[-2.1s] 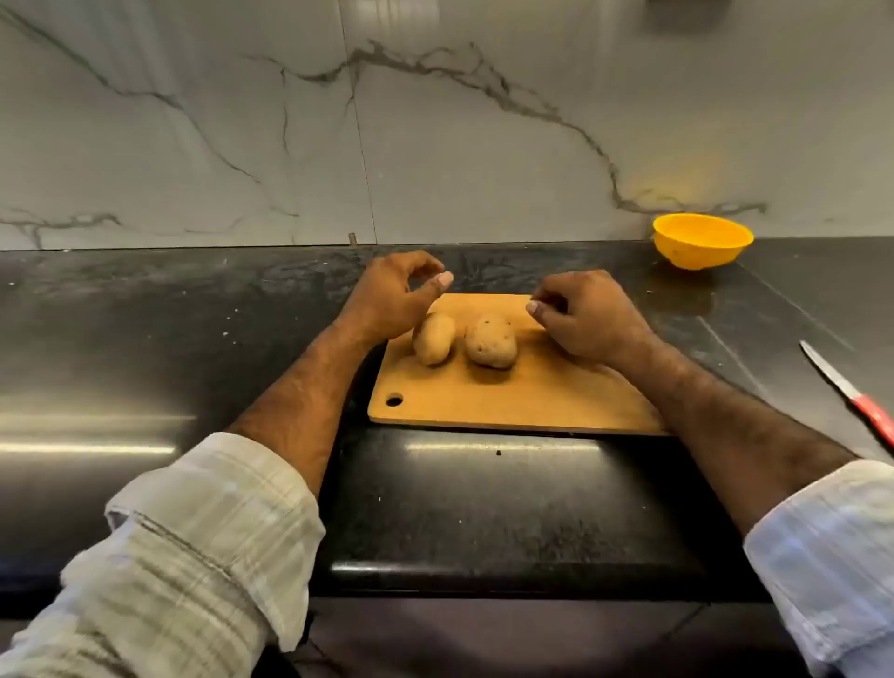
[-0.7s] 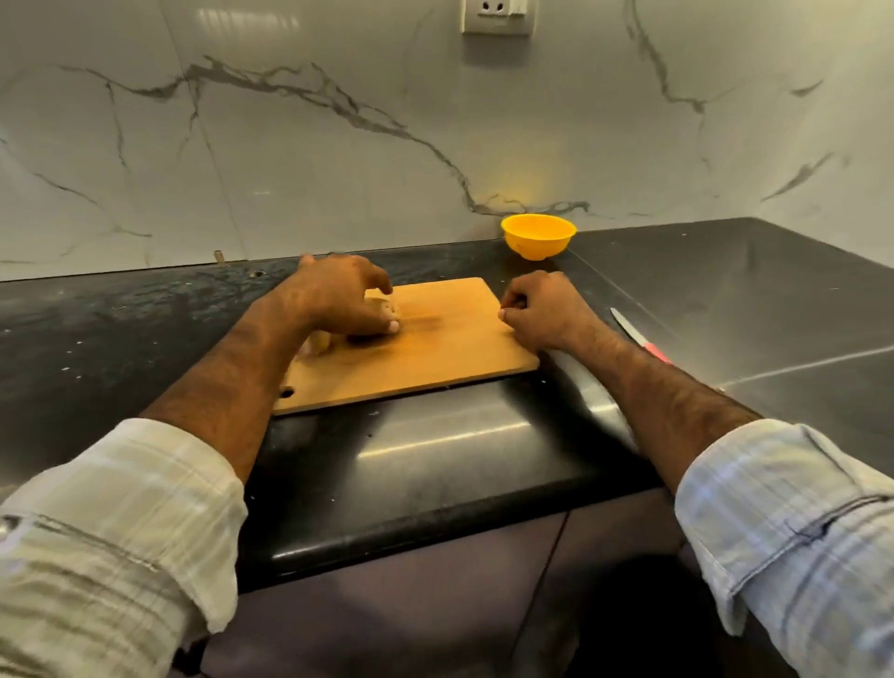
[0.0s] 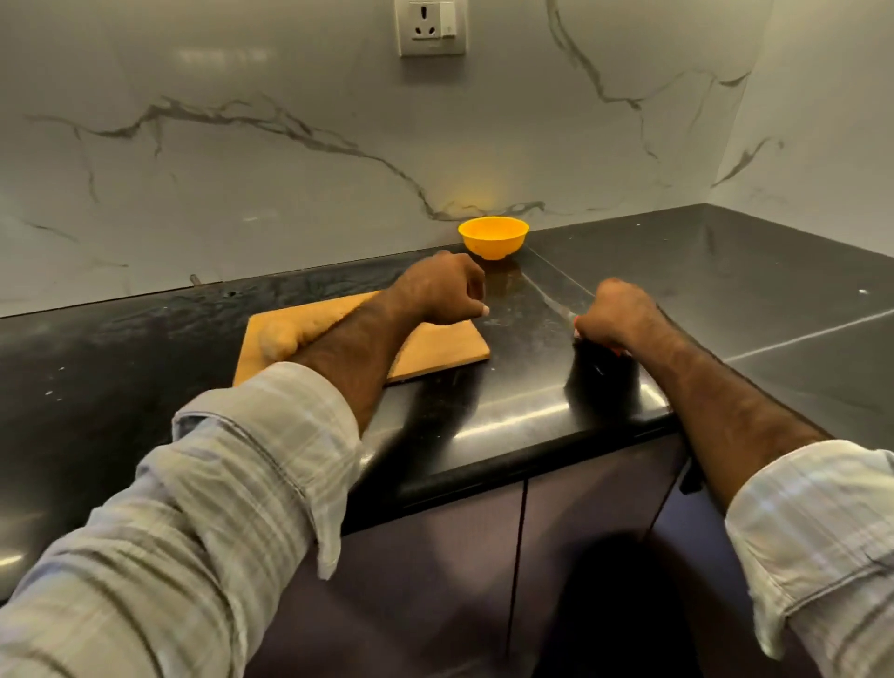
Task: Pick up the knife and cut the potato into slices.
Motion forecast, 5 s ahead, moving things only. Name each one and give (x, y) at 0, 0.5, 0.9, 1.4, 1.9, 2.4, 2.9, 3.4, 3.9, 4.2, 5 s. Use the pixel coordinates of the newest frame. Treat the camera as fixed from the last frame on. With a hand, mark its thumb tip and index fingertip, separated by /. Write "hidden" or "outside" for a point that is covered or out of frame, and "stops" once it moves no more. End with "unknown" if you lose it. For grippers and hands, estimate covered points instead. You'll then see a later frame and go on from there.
red-handled knife: (571, 317) (367, 304) (383, 297) (374, 305) (372, 299) (365, 303) (365, 304) (371, 305) (361, 298) (369, 312) (360, 302)
larger spotted potato: (319, 330) (326, 324) (341, 306) stops
left hand: (486, 312)/(477, 305) (311, 337)/(321, 309) (349, 314)/(336, 299) (346, 319)/(350, 288) (342, 316)/(348, 290) stops
right hand: (579, 322)/(601, 317) (368, 315)/(380, 310) (381, 308)/(393, 299) (369, 316)/(376, 296) (370, 311)/(379, 298) (364, 316)/(369, 305) (363, 314)/(369, 303) (370, 316)/(378, 310) (360, 311)/(367, 306) (364, 321)/(371, 309) (356, 316)/(364, 310)

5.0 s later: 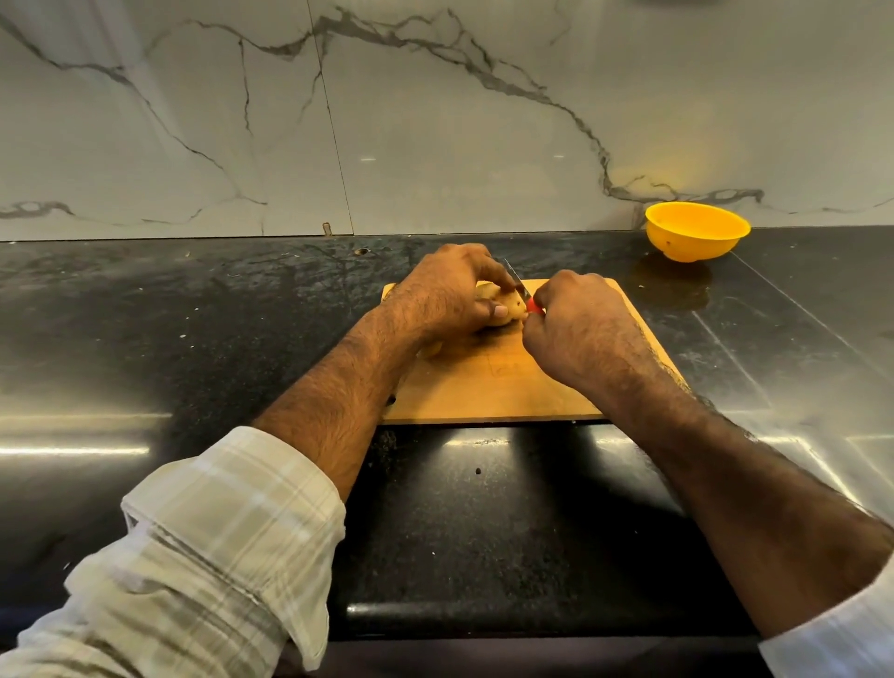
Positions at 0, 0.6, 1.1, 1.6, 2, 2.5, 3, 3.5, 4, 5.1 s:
red-handled knife: (528, 299) (523, 330) (529, 293) (517, 300) (533, 311) (517, 295) (523, 334) (518, 302) hidden (511, 302)
left hand: (508, 307)/(514, 281) (508, 308)/(512, 283) (508, 309)/(507, 286) (507, 310)/(506, 286) (502, 312)/(506, 286) (499, 313)/(502, 288) (502, 313)/(503, 288) (500, 310)/(499, 289) (500, 313)/(500, 290) (493, 324)/(498, 291)
right hand: (524, 319)/(532, 311) (518, 344)/(529, 322) (528, 312)/(539, 310) (507, 318)/(522, 308) (533, 326)/(546, 324) (516, 312)/(528, 311) (524, 352)/(532, 337) (517, 322)/(527, 317) (503, 342)/(513, 319) (501, 324)/(518, 301)

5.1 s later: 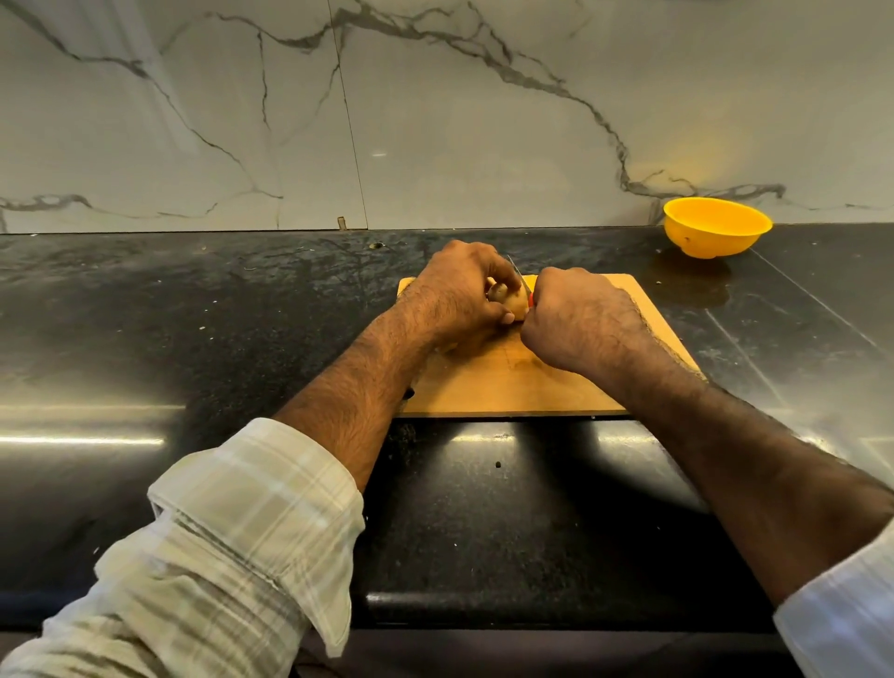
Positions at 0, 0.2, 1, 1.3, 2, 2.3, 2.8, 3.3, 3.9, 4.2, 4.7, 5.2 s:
red-handled knife: (529, 296) (529, 296) (529, 295) (527, 297) (536, 326) (536, 325) (535, 325) (545, 316) (536, 308) (528, 300) (522, 301) (524, 309)
larger spotted potato: (510, 299) (509, 299) (510, 301) (508, 300) (510, 301) (509, 302) (480, 256) (495, 288) (500, 296) (497, 298) (503, 302) (504, 300)
left hand: (510, 318)/(515, 286) (510, 317)/(514, 286) (509, 316)/(513, 283) (508, 316)/(513, 283) (523, 323)/(506, 281) (505, 295)/(507, 264) (503, 275)/(480, 237) (511, 312)/(504, 247) (508, 312)/(492, 276) stops
right hand: (520, 318)/(536, 296) (525, 343)/(532, 322) (527, 318)/(537, 309) (522, 316)/(535, 304) (535, 338)/(547, 321) (535, 354)/(538, 332) (541, 352)/(543, 327) (547, 333)/(560, 315) (535, 320)/(544, 310) (527, 315)/(537, 312) (522, 322)/(530, 312) (520, 328)/(530, 322)

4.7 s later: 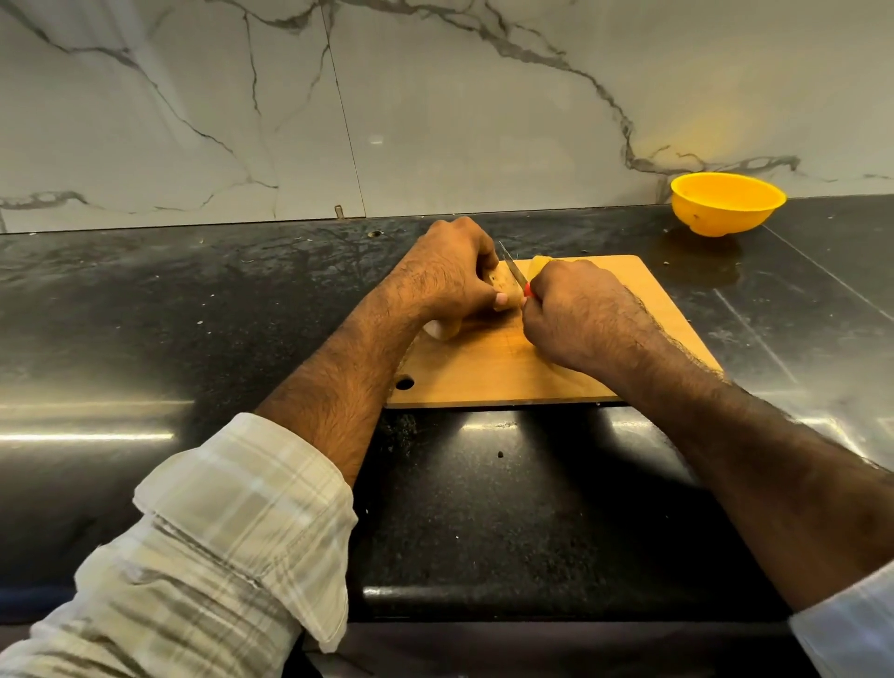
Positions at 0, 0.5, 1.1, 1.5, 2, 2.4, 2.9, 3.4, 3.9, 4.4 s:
red-handled knife: (524, 285) (526, 293) (528, 279) (518, 283) (527, 309) (527, 281) (517, 280) (519, 315) (515, 284) (509, 280)
right hand: (524, 307)/(532, 296) (522, 313)/(532, 307) (523, 300)/(537, 300) (517, 305)/(528, 292) (522, 326)/(531, 314) (525, 296)/(536, 299) (516, 302)/(522, 300) (516, 328)/(521, 312) (513, 304)/(524, 304) (504, 304)/(514, 290)

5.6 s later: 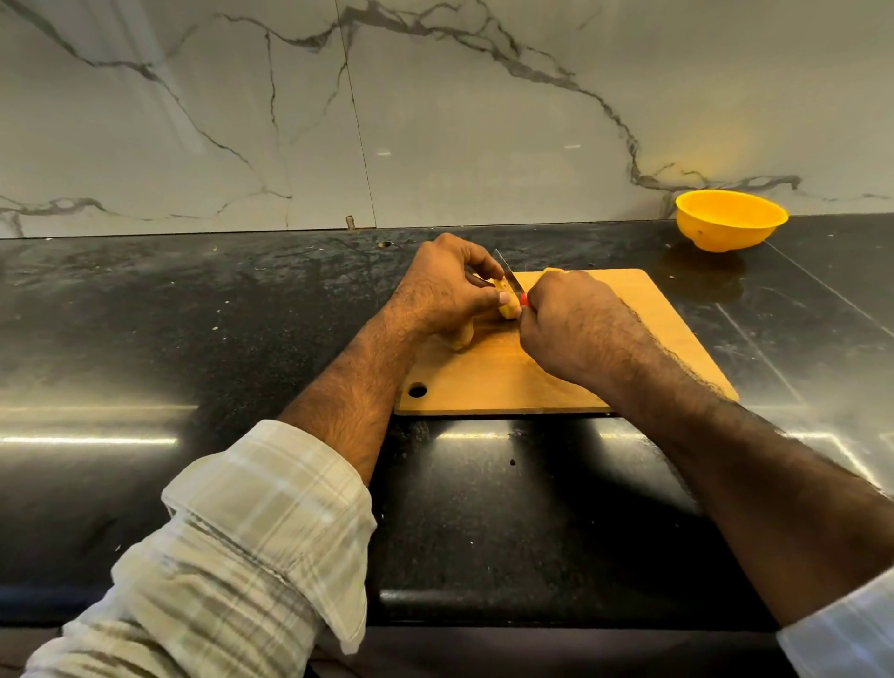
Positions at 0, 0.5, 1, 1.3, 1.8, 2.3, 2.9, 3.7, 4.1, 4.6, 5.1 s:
red-handled knife: (521, 294) (515, 292) (521, 308) (523, 308) (527, 308) (527, 322) (560, 317) (539, 317) (533, 318) (544, 302) (532, 317)
larger spotted potato: (507, 301) (505, 300) (505, 301) (506, 301) (506, 299) (498, 301) (500, 311) (515, 312) (506, 307) (511, 314) (536, 303)
left hand: (505, 297)/(498, 279) (504, 294)/(498, 279) (504, 292)/(499, 280) (504, 292)/(500, 278) (501, 292)/(495, 280) (495, 297)/(487, 279) (504, 315)/(490, 291) (517, 313)/(502, 298) (514, 309)/(496, 292) (504, 306)/(473, 288) (491, 309)/(459, 284)
right hand: (516, 319)/(529, 315) (521, 315)/(532, 308) (535, 323)/(548, 321) (513, 334)/(517, 316) (530, 326)/(539, 319) (529, 339)/(541, 324) (566, 330)/(580, 321) (540, 339)/(547, 318) (536, 338)/(541, 317) (549, 319)/(552, 307) (539, 338)/(544, 318)

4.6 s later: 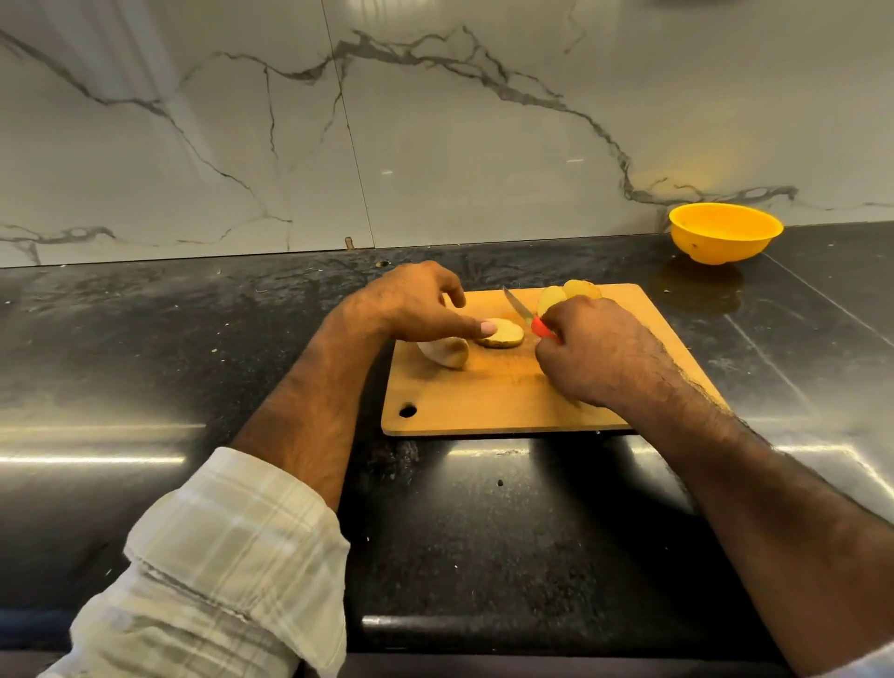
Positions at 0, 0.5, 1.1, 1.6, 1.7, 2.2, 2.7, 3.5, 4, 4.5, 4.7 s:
red-handled knife: (534, 320) (522, 335) (517, 335) (511, 333) (507, 333) (520, 324) (512, 321) (510, 338) (505, 317) stops
larger spotted potato: (501, 333) (525, 321) (525, 316) (525, 316) (525, 316) (525, 316) (525, 316) (525, 316) hidden hidden hidden
smaller smooth potato: (444, 350) (449, 345) (463, 354) (459, 327) (463, 325) (474, 314) stops
left hand: (494, 324)/(465, 307) (481, 328)/(451, 304) (483, 320)/(463, 316) (454, 331)/(468, 306) (453, 327)/(473, 303) (477, 323)/(491, 291) (481, 315)/(490, 294) stops
right hand: (539, 337)/(542, 325) (529, 356)/(535, 336) (519, 347)/(529, 331) (513, 346)/(523, 333) (508, 347)/(519, 333) (521, 343)/(531, 333) (510, 343)/(521, 334) (515, 359)/(521, 351) (503, 337)/(513, 328) stops

